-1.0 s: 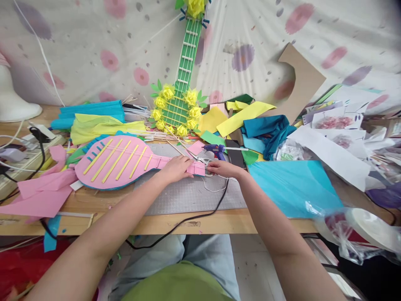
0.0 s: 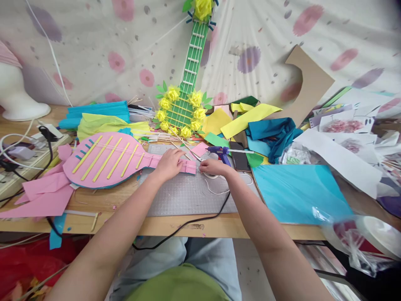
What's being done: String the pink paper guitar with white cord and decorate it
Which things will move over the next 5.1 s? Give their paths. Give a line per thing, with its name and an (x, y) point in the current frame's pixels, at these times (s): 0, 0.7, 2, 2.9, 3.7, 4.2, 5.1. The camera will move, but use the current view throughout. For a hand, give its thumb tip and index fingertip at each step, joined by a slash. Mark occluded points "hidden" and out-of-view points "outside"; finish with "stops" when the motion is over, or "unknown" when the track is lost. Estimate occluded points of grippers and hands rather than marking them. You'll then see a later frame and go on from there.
left hand: (184, 162)/(187, 155) (186, 162)/(188, 161) (195, 173)/(195, 164) (194, 174)/(194, 163) (199, 166)/(199, 165) stops

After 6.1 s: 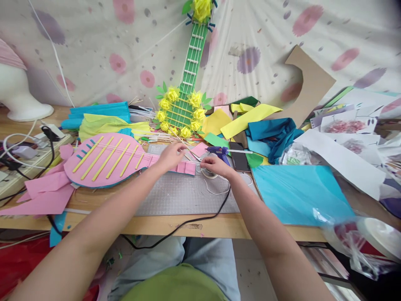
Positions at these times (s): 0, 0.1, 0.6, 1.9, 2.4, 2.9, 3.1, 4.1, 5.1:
white cord: (208, 177) (201, 165) (187, 159) (146, 157) (147, 156) (151, 159) (152, 159) (194, 164) (203, 170)
left hand: (185, 151)/(187, 149) (174, 146)/(176, 145) (161, 154)/(163, 151) (86, 148)/(81, 145) (91, 144)/(83, 141) (97, 143)/(93, 142) (97, 143)/(92, 141) (184, 166)/(186, 165) (201, 168)/(201, 167)
right hand: (200, 165)/(201, 169) (200, 164)/(201, 168) (201, 161)/(202, 165) (186, 161)/(188, 164) (189, 163)/(191, 166) (199, 169)/(201, 171) (199, 170)/(201, 172) (194, 165)/(197, 168) (197, 152)/(198, 160)

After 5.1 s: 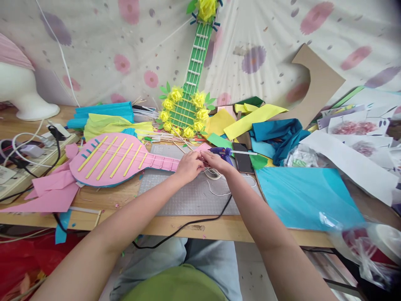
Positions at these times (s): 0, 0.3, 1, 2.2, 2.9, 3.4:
white cord: (206, 171) (206, 171) (205, 171) (211, 171) (210, 179) (197, 162)
left hand: (203, 169)/(203, 168) (202, 167)/(202, 167) (201, 166)/(201, 167) (208, 166)/(208, 166) (196, 159)/(195, 161) (192, 155)/(190, 156)
right hand: (200, 153)/(201, 161) (201, 161)/(201, 162) (205, 166)/(201, 163) (212, 166)/(213, 169) (225, 178)/(226, 178) (214, 167)/(211, 163)

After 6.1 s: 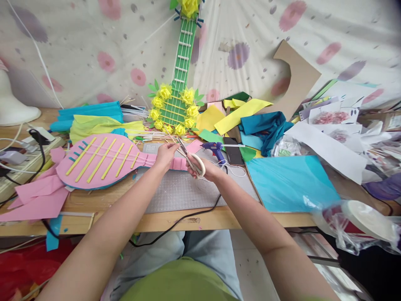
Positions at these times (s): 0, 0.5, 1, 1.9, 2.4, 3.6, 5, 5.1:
white cord: hidden (180, 144) (179, 145) (190, 123) (180, 111) (113, 140) (176, 149) (176, 149)
white-handled scissors: (190, 160) (189, 149) (181, 143) (180, 147) stops
right hand: (187, 154)/(185, 166) (187, 152)/(194, 153) (188, 145)/(185, 139) (217, 101)/(218, 109) unknown

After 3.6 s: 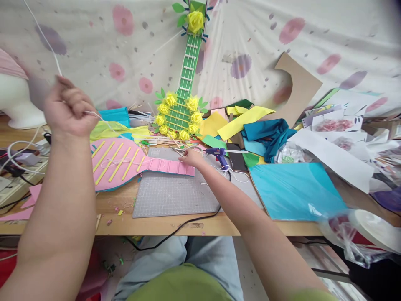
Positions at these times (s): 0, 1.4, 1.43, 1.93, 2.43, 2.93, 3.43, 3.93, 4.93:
white cord: (122, 144) (180, 154) (180, 154) (180, 155) (182, 150) (165, 138) (139, 139) (176, 145) (152, 136)
left hand: (73, 77)/(82, 76) (182, 152)/(182, 160) (182, 152)/(182, 160) (183, 152)/(182, 159) (183, 149)/(183, 156) (142, 112)/(143, 115) unknown
right hand: (180, 159)/(184, 157) (180, 152)/(182, 153) (180, 151)/(182, 153) (180, 154)/(182, 154) (182, 146)/(183, 148) (179, 144)/(180, 153) (211, 149)/(214, 156) (191, 148)/(195, 156) (198, 159)/(201, 166)

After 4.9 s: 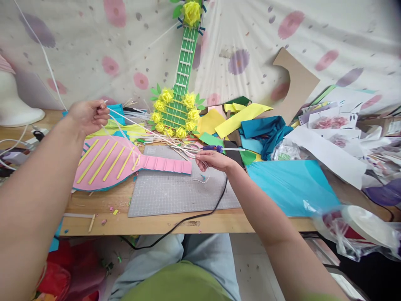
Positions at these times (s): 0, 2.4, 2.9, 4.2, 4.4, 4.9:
white cord: (147, 134) (174, 150) (152, 157) (132, 161) stops
right hand: (195, 157)/(198, 164) (177, 154)/(179, 161) (183, 159)/(186, 164) (190, 150)/(191, 148) stops

